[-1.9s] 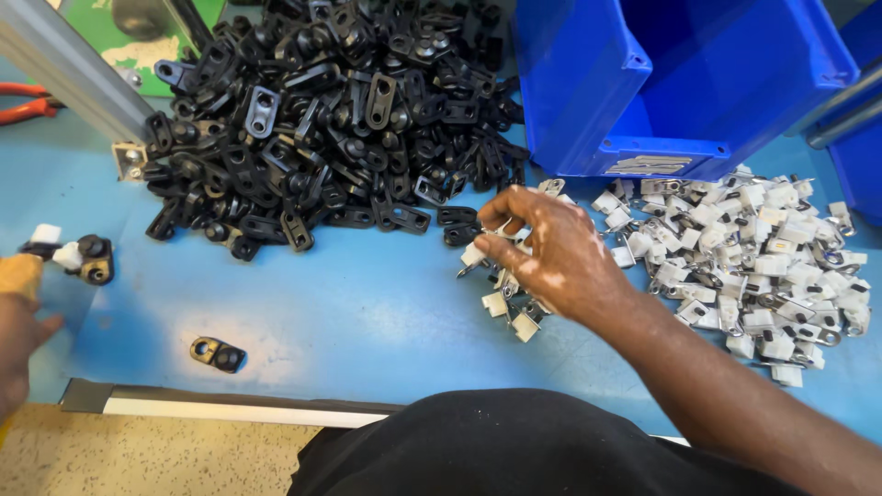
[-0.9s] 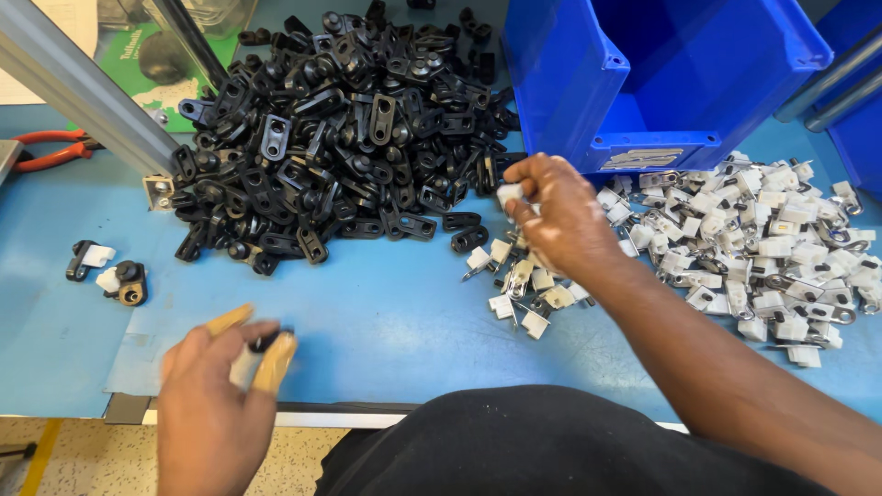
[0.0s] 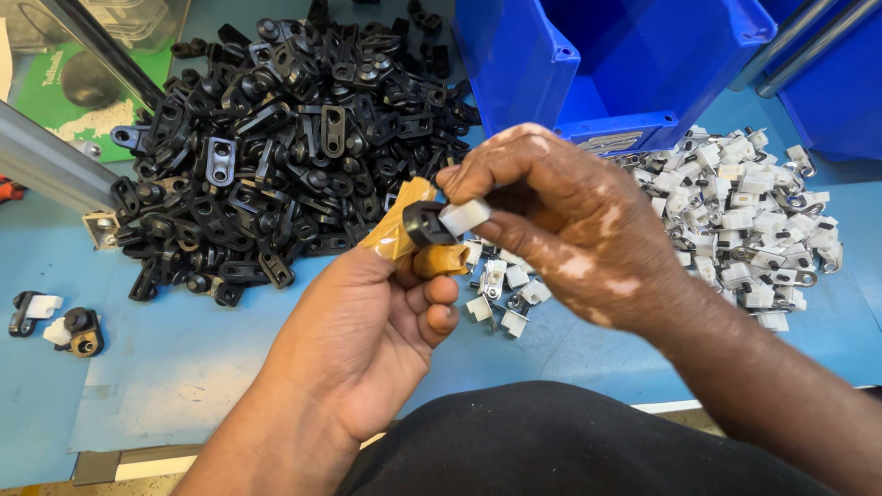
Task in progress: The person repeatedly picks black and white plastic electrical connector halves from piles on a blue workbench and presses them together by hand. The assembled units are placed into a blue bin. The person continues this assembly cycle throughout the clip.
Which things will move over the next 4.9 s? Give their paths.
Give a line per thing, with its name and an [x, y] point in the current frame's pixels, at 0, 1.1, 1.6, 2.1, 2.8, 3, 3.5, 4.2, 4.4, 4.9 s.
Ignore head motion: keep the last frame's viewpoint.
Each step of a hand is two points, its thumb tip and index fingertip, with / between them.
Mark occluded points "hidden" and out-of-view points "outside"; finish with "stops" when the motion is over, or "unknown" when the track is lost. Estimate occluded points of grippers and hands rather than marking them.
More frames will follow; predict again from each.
black plastic connector half: [427, 223] [509, 183] [536, 132] [559, 105] [450, 174] [461, 155] [515, 157] [249, 287] [73, 306] [79, 281]
white connector half with metal tab: [464, 216] [545, 131] [614, 99] [650, 114] [476, 191] [487, 185] [503, 209] [272, 283] [101, 313] [62, 275]
left hand: [412, 212]/[440, 229] [489, 183]/[500, 134] [500, 150]/[481, 82] [522, 131]/[486, 59] [459, 147]/[440, 97] [446, 190]/[439, 83] [494, 165]/[490, 110] [229, 311]/[222, 281] [95, 324]/[54, 309] [424, 282]/[420, 256]
right hand: [474, 230]/[466, 197] [522, 164]/[565, 112] [589, 117]/[636, 67] [610, 117]/[608, 121] [460, 221]/[490, 147] [486, 243]/[519, 169] [476, 256]/[544, 174] [472, 275]/[483, 248] [457, 264]/[468, 241] [457, 283]/[468, 252]

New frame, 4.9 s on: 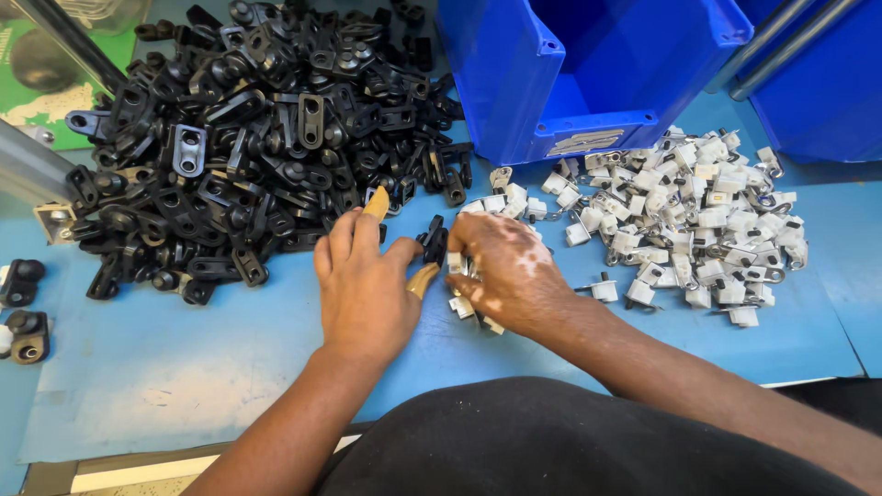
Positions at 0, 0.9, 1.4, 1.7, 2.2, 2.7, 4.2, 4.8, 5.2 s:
black plastic connector half: [434, 241] [483, 293] [364, 287] [299, 252] [448, 267] [547, 223] [541, 218] [529, 219] [524, 212]
white connector half with metal tab: [456, 262] [512, 248] [379, 254] [295, 242] [448, 210] [565, 177] [597, 170] [570, 175] [581, 173]
left hand: [414, 281]/[411, 254] [447, 294]/[442, 263] [334, 269]/[365, 241] [280, 241]/[313, 255] [414, 245]/[422, 198] [531, 207]/[538, 141] [533, 180]/[526, 99] [507, 198]/[483, 159] [511, 183]/[487, 157]
right hand: [450, 283]/[461, 250] [515, 272]/[515, 227] [378, 273]/[386, 240] [307, 267]/[309, 211] [451, 231]/[448, 190] [562, 189]/[557, 163] [580, 222]/[637, 147] [541, 220]/[604, 166] [543, 200]/[584, 157]

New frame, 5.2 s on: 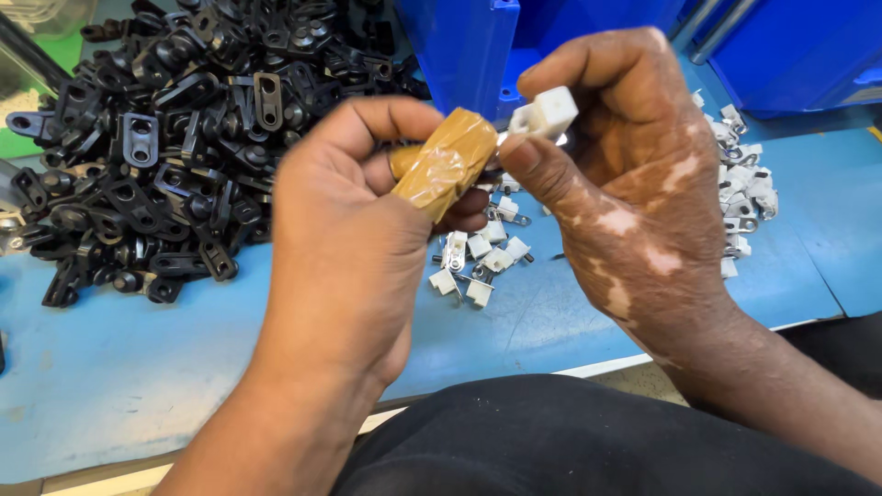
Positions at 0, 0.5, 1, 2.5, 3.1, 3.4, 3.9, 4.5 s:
black plastic connector half: [493, 158] [486, 101] [474, 103] hidden hidden hidden hidden hidden
white connector half with metal tab: [547, 113] [571, 91] [513, 130] hidden hidden hidden hidden hidden
black plastic connector half: hidden hidden hidden hidden [433, 214] [464, 207] [459, 188] [466, 164]
white connector half with metal tab: hidden hidden hidden [444, 235] [491, 218] [493, 197] [490, 171] [496, 144]
left hand: [479, 132]/[453, 108] [473, 105]/[437, 46] [434, 162]/[422, 86] [197, 231]/[174, 199] [412, 236]/[421, 221] [439, 237]/[451, 192] [429, 200]/[459, 192] [436, 181]/[439, 129]
right hand: [510, 141]/[549, 97] [511, 90]/[522, 57] [500, 170]/[531, 116] [430, 310]/[433, 266] [488, 241]/[485, 213] [492, 213]/[485, 181] [503, 198]/[499, 150] [498, 176]/[509, 110]

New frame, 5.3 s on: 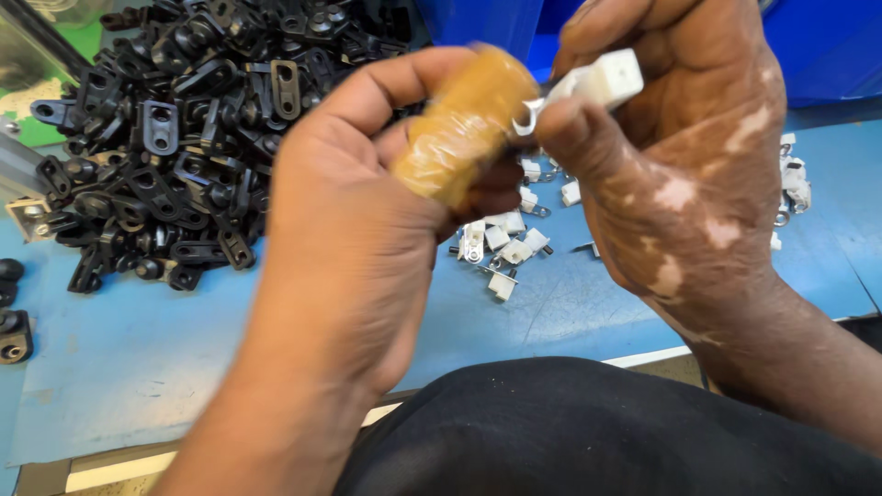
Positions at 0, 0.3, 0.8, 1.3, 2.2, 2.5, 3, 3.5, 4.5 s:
black plastic connector half: [526, 121] [516, 85] [469, 142] [513, 90] hidden hidden hidden hidden hidden
white connector half with metal tab: [606, 80] [617, 65] [502, 136] [509, 147] outside hidden hidden hidden hidden
black plastic connector half: [300, 287] [300, 287] [300, 287] [300, 287] [300, 287] [323, 272] [391, 220] [415, 196] [472, 183]
white connector half with metal tab: hidden hidden hidden hidden hidden [458, 194] [452, 177] [455, 178] [508, 148]
left hand: [467, 126]/[460, 103] [475, 77]/[463, 35] [488, 54]/outside [468, 128]/[459, 65] [85, 289]/[43, 252] [324, 295]/[325, 262] [373, 231]/[391, 212] [389, 216]/[421, 214] [454, 158]/[458, 119]
right hand: [535, 102]/[572, 63] [545, 84]/[558, 84] [479, 164]/[515, 83] [465, 203]/[542, 108] [427, 261]/[435, 235] [431, 175]/[420, 172] [453, 194]/[446, 168] [461, 199]/[452, 160] [485, 173]/[520, 113]

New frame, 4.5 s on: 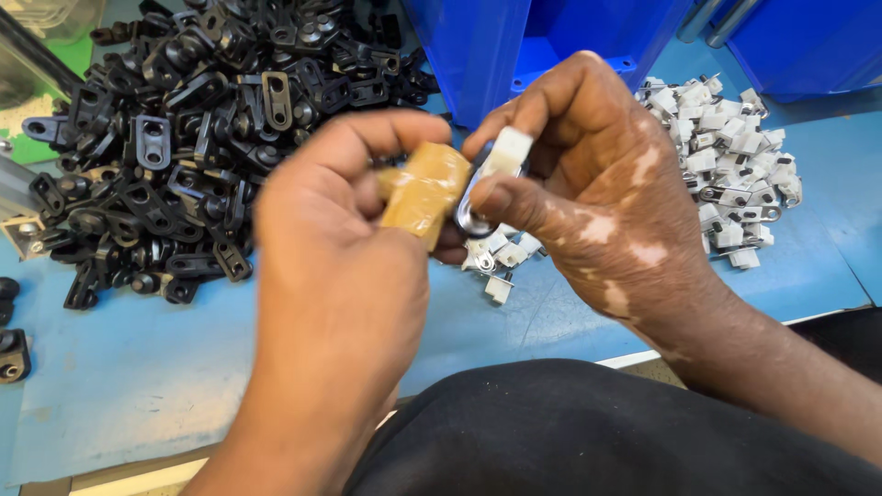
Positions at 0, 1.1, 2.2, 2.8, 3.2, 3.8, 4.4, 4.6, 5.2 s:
black plastic connector half: [471, 193] [453, 112] [487, 117] [212, 244] hidden hidden hidden hidden hidden
white connector half with metal tab: [506, 154] [530, 88] [476, 173] [244, 249] hidden hidden hidden hidden hidden
black plastic connector half: [394, 195] [394, 195] [394, 195] [394, 195] [394, 195] [379, 235] [396, 213] [408, 205] [463, 157]
white connector half with metal tab: hidden hidden hidden [426, 240] [425, 249] [424, 224] [422, 179] [427, 168] [459, 91]
left hand: [452, 165]/[455, 124] [417, 116]/[411, 77] [449, 140]/[444, 73] [220, 270]/[197, 232] [85, 274]/[64, 240] [355, 265]/[364, 211] [364, 231]/[377, 190] [375, 214]/[387, 179] [418, 154]/[419, 107]
right hand: [484, 181]/[517, 120] [486, 129]/[502, 99] [439, 232]/[511, 119] [423, 311]/[425, 233] [435, 274]/[425, 234] [446, 279]/[428, 262] [431, 199]/[421, 155] [436, 194]/[435, 139] [462, 121]/[459, 84]

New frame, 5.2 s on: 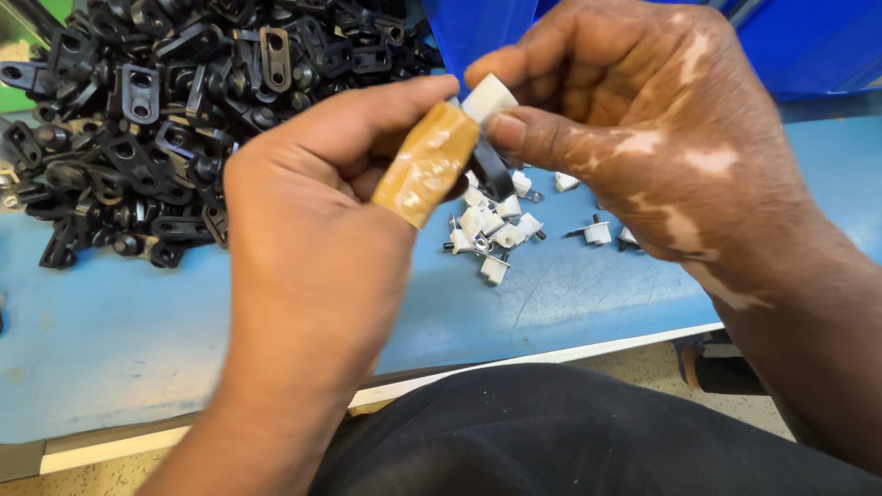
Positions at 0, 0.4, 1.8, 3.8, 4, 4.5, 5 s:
white connector half with metal tab: [489, 102] [523, 144] [630, 91] outside hidden hidden hidden
bunch of black connector halves: hidden hidden hidden hidden [393, 129] [414, 124] [419, 154]
left hand: [444, 161]/[447, 115] [458, 151]/[461, 115] [545, 70]/[492, 0] [51, 283]/[23, 252] [14, 278]/outside [427, 94]/[418, 70] [422, 154]/[424, 123]
right hand: [491, 130]/[488, 95] [503, 174]/[547, 97] [563, 98]/[572, 90] [409, 257]/[423, 170] [467, 223]/[484, 182] [418, 208]/[435, 158] [501, 178]/[505, 173]

